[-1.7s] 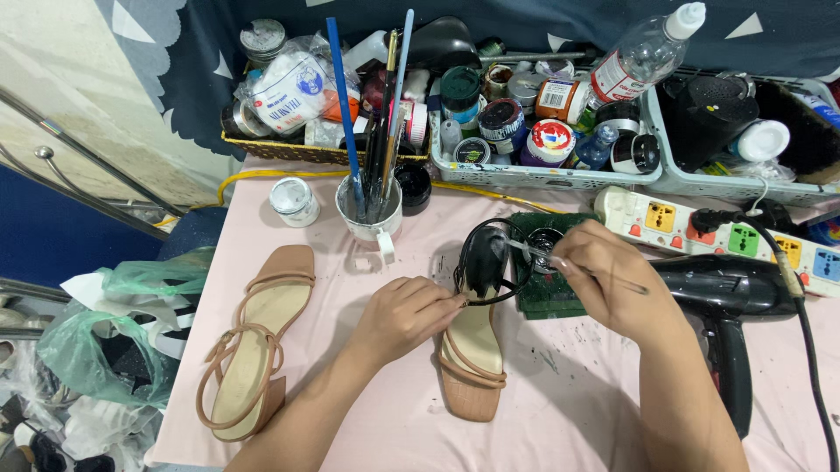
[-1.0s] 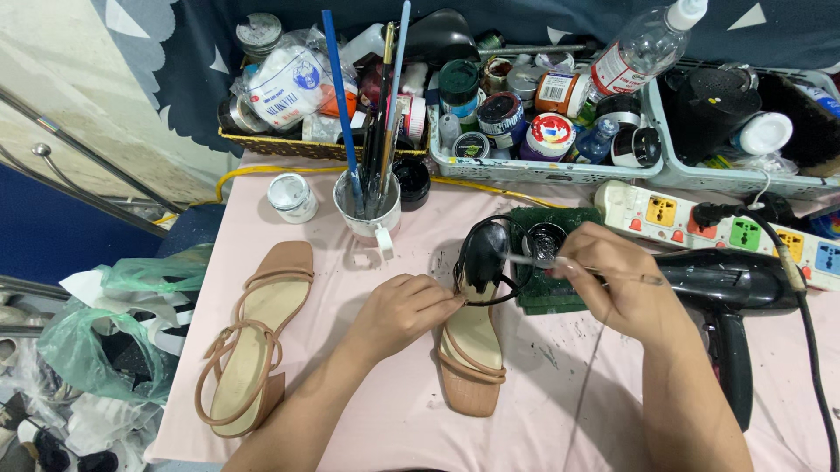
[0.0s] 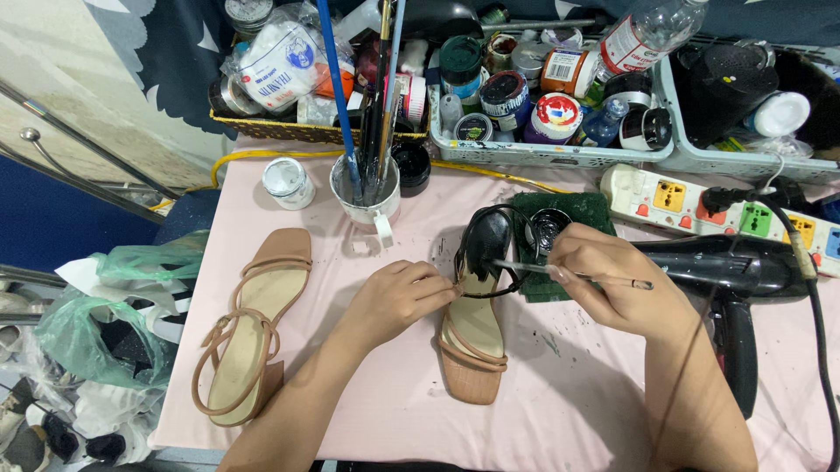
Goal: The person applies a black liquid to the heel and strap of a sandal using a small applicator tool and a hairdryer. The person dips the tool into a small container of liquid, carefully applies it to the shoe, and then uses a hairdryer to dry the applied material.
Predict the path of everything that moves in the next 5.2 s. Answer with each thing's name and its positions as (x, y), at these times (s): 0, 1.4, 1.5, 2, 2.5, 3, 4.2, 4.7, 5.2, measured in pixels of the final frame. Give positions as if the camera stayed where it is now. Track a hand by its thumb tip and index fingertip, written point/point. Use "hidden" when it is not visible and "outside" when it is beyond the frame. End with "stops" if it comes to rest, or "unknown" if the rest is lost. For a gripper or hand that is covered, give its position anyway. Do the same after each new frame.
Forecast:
thin clear-handled paintbrush: (570, 274) (531, 251) (527, 250) (550, 252) (549, 240) (573, 237) (588, 248) (635, 290) (623, 307)
right hand: (554, 276)/(572, 279) (512, 251)/(526, 253) (514, 246)/(524, 246) (530, 249)/(539, 249) (543, 234)/(549, 235) (555, 231)/(560, 236) (572, 235)/(589, 238) (624, 260)/(637, 269) (609, 316)/(610, 298)

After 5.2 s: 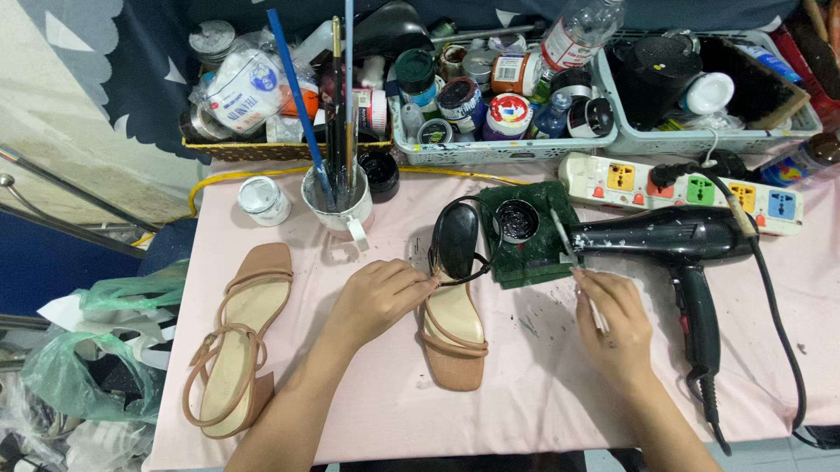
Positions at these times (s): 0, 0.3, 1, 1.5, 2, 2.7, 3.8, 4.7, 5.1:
thin clear-handled paintbrush: (577, 269) (553, 276) (544, 290) stops
black hairdryer: (680, 239) (680, 239) (678, 239) (682, 193) (661, 167) (654, 177) (685, 187) (677, 218) (688, 206)
left hand: (423, 295)/(430, 286) (427, 293)/(428, 287) (422, 295)/(431, 280) (427, 296)/(432, 285) (424, 295)/(436, 279) (427, 291)/(437, 273) (432, 287)/(433, 277) stops
right hand: (580, 289)/(577, 271) (565, 319)/(546, 287) (673, 300)/(685, 295) (663, 278)/(686, 248) (668, 248)/(678, 221) (661, 245)/(670, 212) (699, 245)/(713, 228) (694, 248)/(710, 236) (693, 246)/(711, 236)

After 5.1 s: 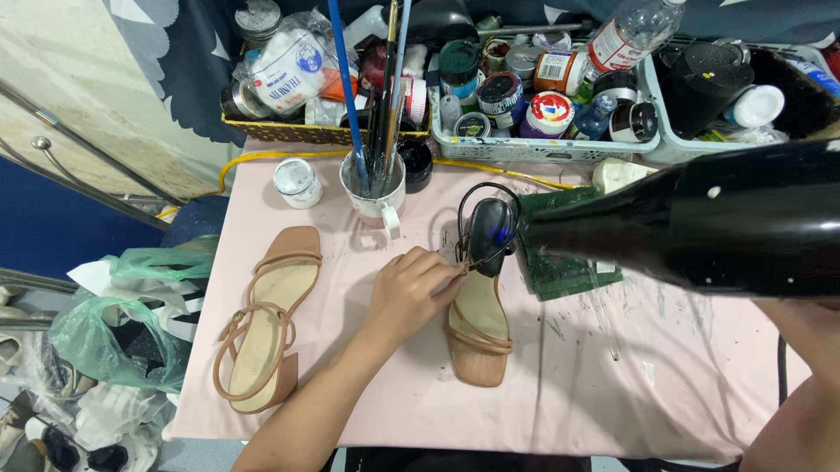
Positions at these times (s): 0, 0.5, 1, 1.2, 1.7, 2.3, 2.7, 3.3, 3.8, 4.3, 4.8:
black hairdryer: (728, 223) (731, 212) (731, 170) (719, 144) (617, 91) (608, 85) (650, 103) (631, 151) (694, 156) (711, 193) (714, 224)
left hand: (462, 278)/(457, 273) (461, 283)/(460, 274) (449, 289)/(460, 280) (446, 290)/(460, 280) (448, 291)/(458, 280) (450, 289)/(459, 280) (448, 289)/(459, 279) (446, 289)/(455, 281) (450, 291)/(459, 277) (458, 281)/(459, 269) (460, 280)/(457, 271)
right hand: (727, 264)/(747, 255) (728, 260)/(749, 255) (732, 249)/(751, 241) (716, 226)/(737, 202) (667, 173)/(685, 110) (658, 172)/(675, 109) (691, 185)/(709, 128) (683, 226)/(685, 167) (711, 232)/(719, 199) (711, 268)/(723, 240) (725, 277)/(742, 247)

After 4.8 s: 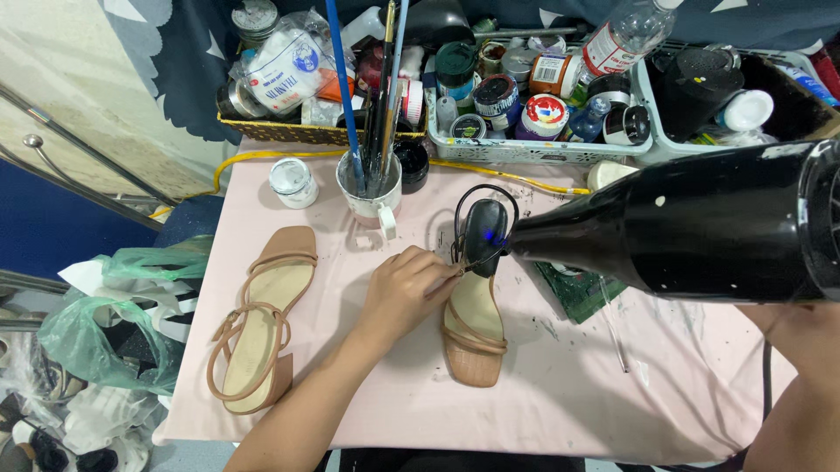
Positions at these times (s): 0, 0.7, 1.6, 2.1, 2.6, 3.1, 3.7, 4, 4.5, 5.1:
black hairdryer: (709, 226) (724, 183) (675, 183) (733, 188) outside outside outside outside (778, 292) (668, 272)
dark green pad: (581, 288) (581, 288) (581, 288) (581, 288) (581, 288) (581, 288) (581, 288) (581, 288) (575, 256) (568, 226)
small cup of black paint: (568, 269) (568, 269) (568, 269) (568, 269) (568, 269) (568, 269) (568, 269) (568, 269) (558, 253) (560, 245)
left hand: (457, 279)/(454, 271) (454, 287)/(455, 277) (443, 288)/(455, 278) (452, 293)/(451, 281) (572, 317)/(576, 309) (720, 364)/(718, 361) (639, 270)/(658, 259) (650, 308)/(686, 295) (570, 329)/(577, 325) (563, 313)/(562, 298)
right hand: (719, 278)/(736, 248) (717, 249)/(736, 231) (682, 249)/(698, 217) (708, 258)/(733, 241) (830, 277)/outside outside (832, 299)/outside (810, 339)/(811, 337) (771, 366)/(760, 355) (682, 344)/(671, 328)

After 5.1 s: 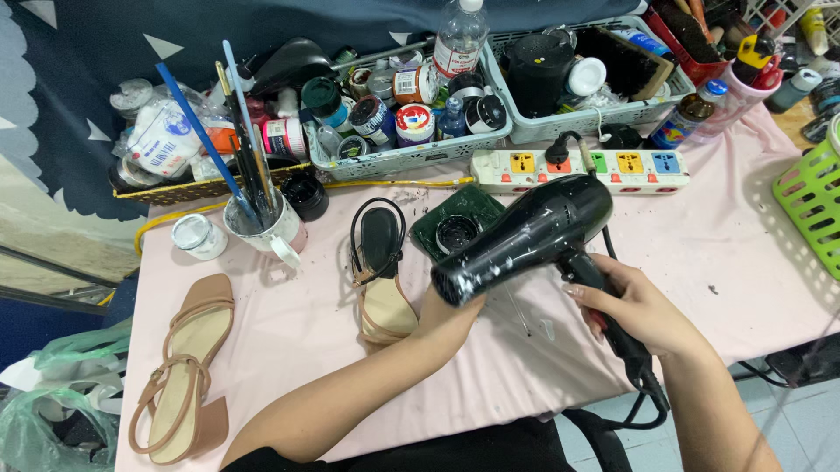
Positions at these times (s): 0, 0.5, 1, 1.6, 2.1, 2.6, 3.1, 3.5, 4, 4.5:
thin clear-handled paintbrush: (517, 302) (517, 302) (517, 302) (489, 272) (506, 237) (510, 243) (508, 256) (503, 254) (500, 253) (514, 260)
black hairdryer: (545, 233) (579, 218) (598, 207) stops
tan sandal with black-painted heel: (382, 281) (382, 281) (382, 281) (382, 281) (389, 296) (391, 300) (391, 299) (396, 299) (400, 287) (395, 286)
dark green pad: (459, 216) (465, 246) stops
left hand: (479, 295)/(475, 282) (457, 296)/(459, 293) (452, 299)/(454, 294) (388, 291)/(385, 271) (355, 294)/(354, 294) (360, 303)/(361, 299) (360, 304)/(358, 293) (377, 304)/(369, 310) (379, 295)/(374, 294) (361, 295)/(348, 282)
right hand: (574, 294)/(567, 282) (589, 267)/(588, 268) (597, 251)/(615, 241) (497, 295)/(506, 270) (508, 250)/(501, 231) (505, 238)/(510, 243) (496, 249)/(500, 253) (493, 248)/(497, 255) (493, 244)/(497, 249) (518, 248)/(523, 250)

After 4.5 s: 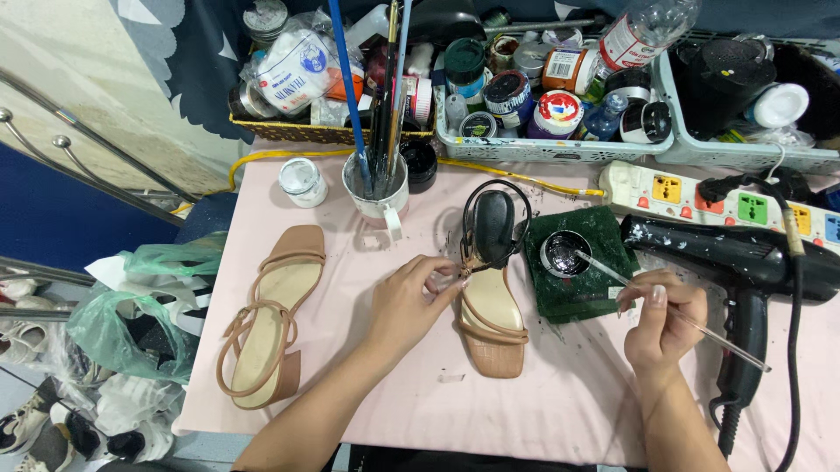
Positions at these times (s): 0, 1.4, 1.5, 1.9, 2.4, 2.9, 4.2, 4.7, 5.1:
thin clear-handled paintbrush: (669, 309) (554, 321) (550, 321) (569, 326) (559, 323) (563, 324) (550, 331) (547, 331) (540, 329)
left hand: (460, 288)/(448, 270) (462, 279)/(455, 274) (463, 279)/(454, 273) (462, 277)/(453, 273) (461, 277)/(453, 273) (452, 269)/(446, 260) stops
right hand: (656, 288)/(659, 291) (522, 302)/(534, 302) (525, 298)/(536, 300) (533, 296)/(545, 303) (527, 299)/(537, 302) (533, 302)/(544, 306) (528, 322)/(538, 315) stops

